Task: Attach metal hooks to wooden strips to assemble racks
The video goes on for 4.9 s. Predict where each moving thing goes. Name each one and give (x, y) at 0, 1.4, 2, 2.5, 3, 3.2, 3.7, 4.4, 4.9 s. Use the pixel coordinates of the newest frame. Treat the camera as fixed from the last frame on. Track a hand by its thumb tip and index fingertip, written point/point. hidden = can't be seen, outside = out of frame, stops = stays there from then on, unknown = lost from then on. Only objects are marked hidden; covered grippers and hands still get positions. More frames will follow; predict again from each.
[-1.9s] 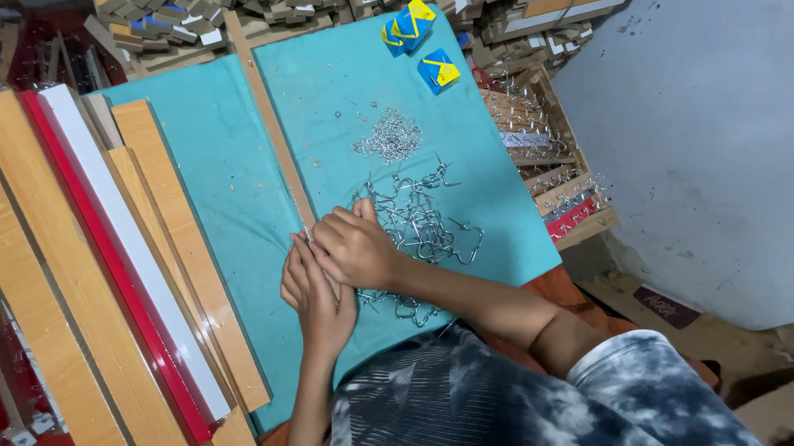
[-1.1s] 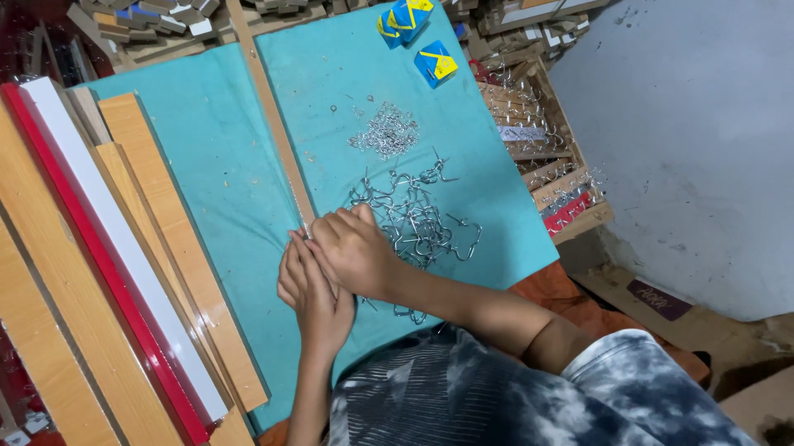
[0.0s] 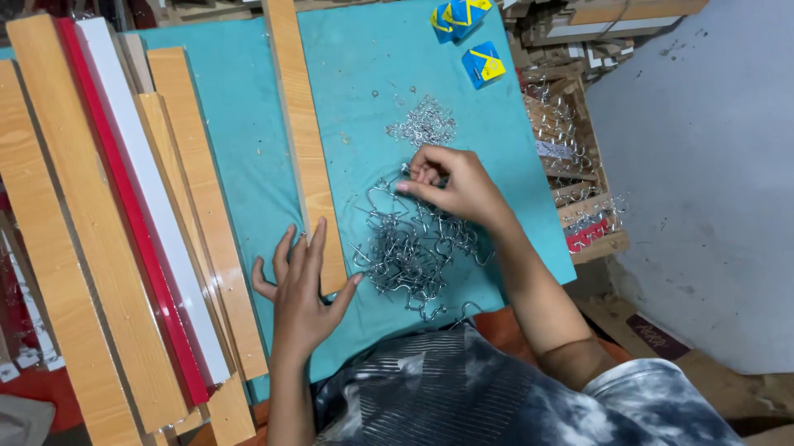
metal double hook: (407, 171) (353, 262) (345, 271) (335, 272) (336, 280) stops
metal double hook: hidden hidden hidden hidden (378, 203) (371, 200) (338, 203) (339, 202) (318, 207)
right hand: (404, 190)/(414, 177) (355, 268)/(344, 262) (353, 275)/(340, 269) (338, 279)/(328, 273) (382, 201)/(370, 188) (374, 194)/(374, 184) (341, 204)/(335, 195) (341, 206)/(338, 207) (330, 210)/(333, 210)

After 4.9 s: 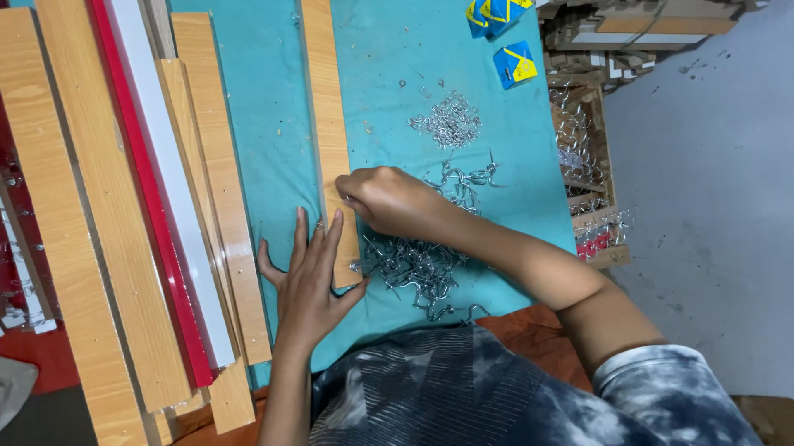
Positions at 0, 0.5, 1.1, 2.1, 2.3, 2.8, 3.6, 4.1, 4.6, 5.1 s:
metal double hook: (349, 198) (321, 212) stops
metal double hook: hidden hidden (408, 245) (398, 169) (395, 167) (388, 206) (337, 118) (317, 124) stops
metal double hook: hidden hidden hidden hidden hidden (368, 210) (319, 218) (318, 221) (329, 218) (343, 101)
left hand: (368, 279)/(340, 211) (369, 282)/(338, 211) (371, 290)/(339, 221) (375, 289)/(337, 224) (379, 299)/(314, 225) (369, 218)/(364, 222) (320, 228)/(319, 222) (309, 222)/(314, 213) (316, 205)/(328, 178) (331, 223)/(307, 171)
right hand: (348, 199)/(351, 200) (354, 212)/(345, 175) (408, 254)/(403, 242) (402, 179)/(412, 169) (403, 175)/(406, 164) (389, 208)/(392, 203) (339, 116)/(333, 116) (322, 121)/(325, 126) (361, 222)/(331, 200) (346, 126)/(345, 120)

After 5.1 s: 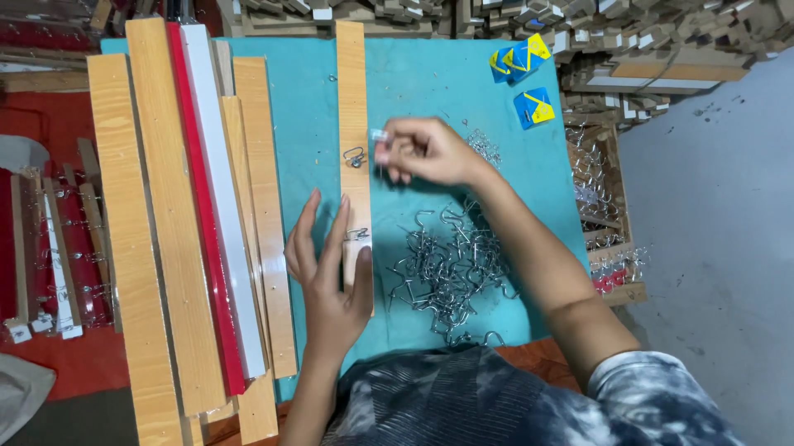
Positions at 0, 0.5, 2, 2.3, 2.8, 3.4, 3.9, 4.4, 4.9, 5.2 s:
light wooden strip: (355, 170) (355, 170) (354, 173) (356, 179) (358, 181) (358, 181) (360, 177) (359, 183) (339, 182) (337, 170)
metal double hook: (366, 305) (366, 305) (366, 305) (366, 305) (366, 305) (366, 305) (366, 305) (366, 305) (350, 322) (366, 338)
metal double hook: (357, 234) (357, 234) (357, 234) (357, 234) (357, 234) (357, 234) (357, 234) (357, 234) (344, 251) (352, 266)
metal double hook: (355, 157) (355, 157) (355, 157) (355, 157) (355, 157) (355, 157) (355, 157) (355, 157) (338, 170) (338, 176)
metal double hook: (378, 139) (370, 82) (359, 102) (359, 102) (359, 102) (359, 102) (359, 102) (359, 102) (322, 103) (307, 89)
metal double hook: hidden hidden hidden (431, 212) (397, 68) (374, 47) (352, 30) (345, 36) (335, 45) (320, 9)
left hand: (364, 248)/(348, 201) (395, 301)/(333, 244) (374, 298)/(342, 247) (373, 303)/(343, 254) (380, 303)/(341, 252) (374, 306)/(344, 251) (375, 301)/(347, 249) (369, 301)/(341, 255) (358, 304)/(314, 266) (357, 311)/(318, 277)
right hand: (380, 161)/(379, 156) (363, 83)/(368, 87) (413, 190)/(406, 189) (430, 221)/(434, 213) (396, 70)/(401, 69) (377, 43)/(377, 45) (387, 43)/(382, 50) (359, 64)/(347, 21) (451, 347)/(434, 317) (425, 276)/(434, 249)

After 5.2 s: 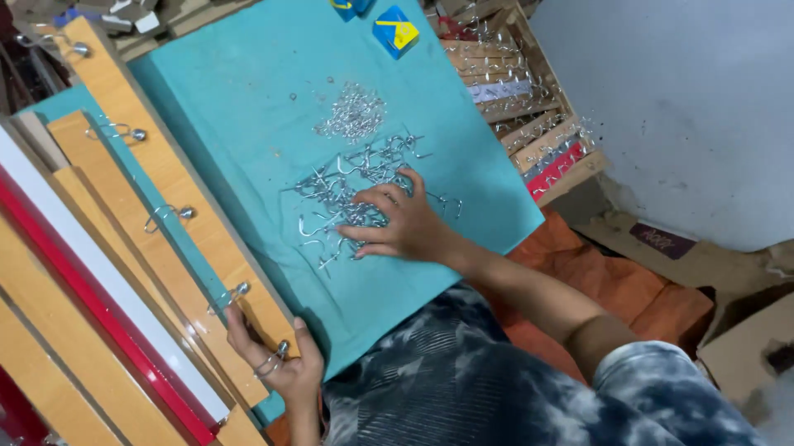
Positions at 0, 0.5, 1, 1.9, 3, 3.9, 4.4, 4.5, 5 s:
light wooden strip: (186, 204) (420, 93) (599, 87) (544, 106) (527, 116) stops
light wooden strip: (56, 328) hidden hidden hidden (75, 326) (237, 177) (335, 113) (341, 109) (344, 118)
metal double hook: (273, 358) (428, 292) (576, 116) hidden hidden hidden hidden hidden hidden
metal double hook: (231, 297) (428, 219) (603, 92) hidden hidden hidden hidden hidden hidden
metal double hook: (171, 217) (431, 114) (631, 69) hidden hidden hidden hidden hidden hidden
metal double hook: (118, 133) outside (637, 58) hidden hidden hidden hidden hidden hidden
metal double hook: (60, 45) (456, 34) (688, 27) hidden hidden hidden hidden hidden hidden
left hand: (291, 320)/(228, 310) (431, 264)/(422, 232) (557, 130)/(594, 91) (510, 134)/(497, 135) (166, 369)/(94, 354) (295, 338)/(229, 305) (345, 287)/(280, 259) (345, 280)/(320, 258) (349, 286)/(323, 259)
right hand: (349, 256)/(341, 229) (561, 130)/(537, 87) (599, 136)/(592, 128) (568, 114)/(561, 107) (317, 281)/(303, 283) (266, 173)/(242, 137) (351, 84)/(317, 39) (357, 79)/(349, 33) (348, 89)/(344, 66)

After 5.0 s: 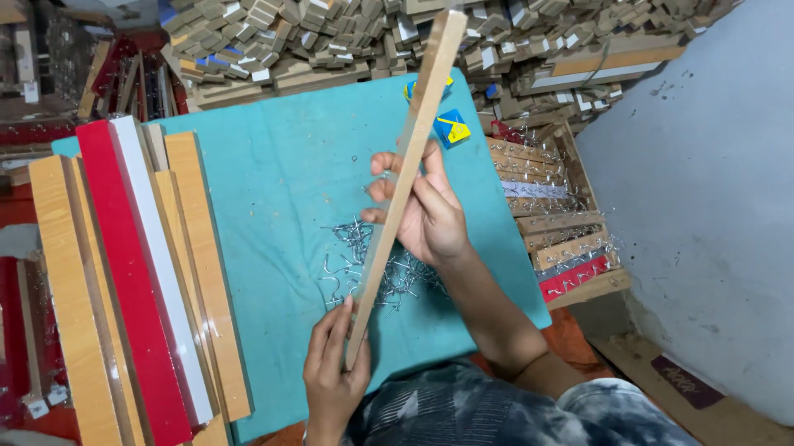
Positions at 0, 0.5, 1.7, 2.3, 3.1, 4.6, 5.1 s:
light wooden strip: (399, 192) (270, 236) (315, 245) stops
small metal eye screw: hidden (383, 158) (323, 148) (297, 139) stops
left hand: (362, 334)/(348, 303) (299, 330)/(288, 314) (311, 192)/(283, 162) (311, 190)/(290, 158) stops
right hand: (409, 172)/(412, 155) (388, 158)/(383, 155) (327, 152)/(323, 144) (298, 138)/(300, 136) (289, 147)/(283, 132) (299, 147)/(307, 144) (296, 141)/(299, 139)

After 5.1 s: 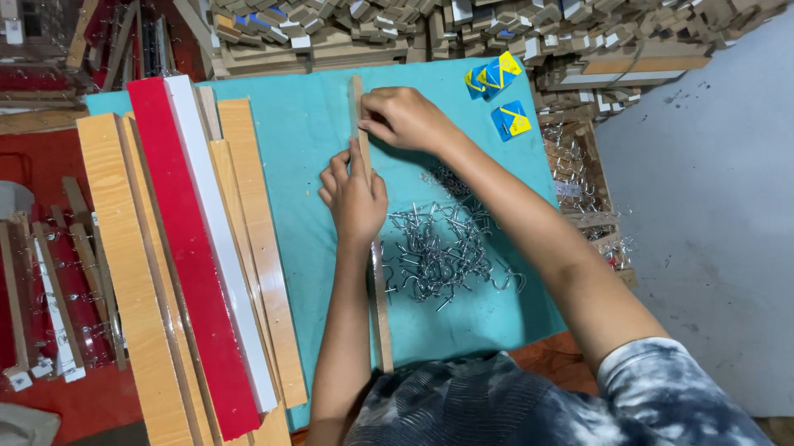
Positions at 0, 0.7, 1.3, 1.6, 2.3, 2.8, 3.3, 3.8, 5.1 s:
light wooden strip: (373, 232) (373, 230) (375, 229) (372, 228) (370, 226) (358, 198) (378, 201) (378, 203) (371, 204)
small metal eye screw: (361, 120) (360, 118) (364, 118) (353, 115) (361, 121) (350, 97) (370, 106) hidden hidden
small metal eye screw: hidden hidden hidden hidden hidden hidden (456, 167) (391, 288) (385, 283)
left hand: (372, 176)/(353, 142) (374, 175)/(353, 139) (375, 173)/(356, 139) (372, 174)/(351, 139) (370, 170)/(351, 139) (362, 144)/(341, 116) (410, 294)/(374, 243) (401, 311)/(380, 272) (391, 327)/(372, 269)
right hand: (362, 122)/(367, 119) (367, 119)/(373, 123) (373, 116)/(390, 118) (373, 120)/(367, 118) (405, 113)/(418, 128) (459, 156)/(458, 147) (457, 167)/(464, 165) (392, 285)/(387, 288) (386, 288)/(390, 287)

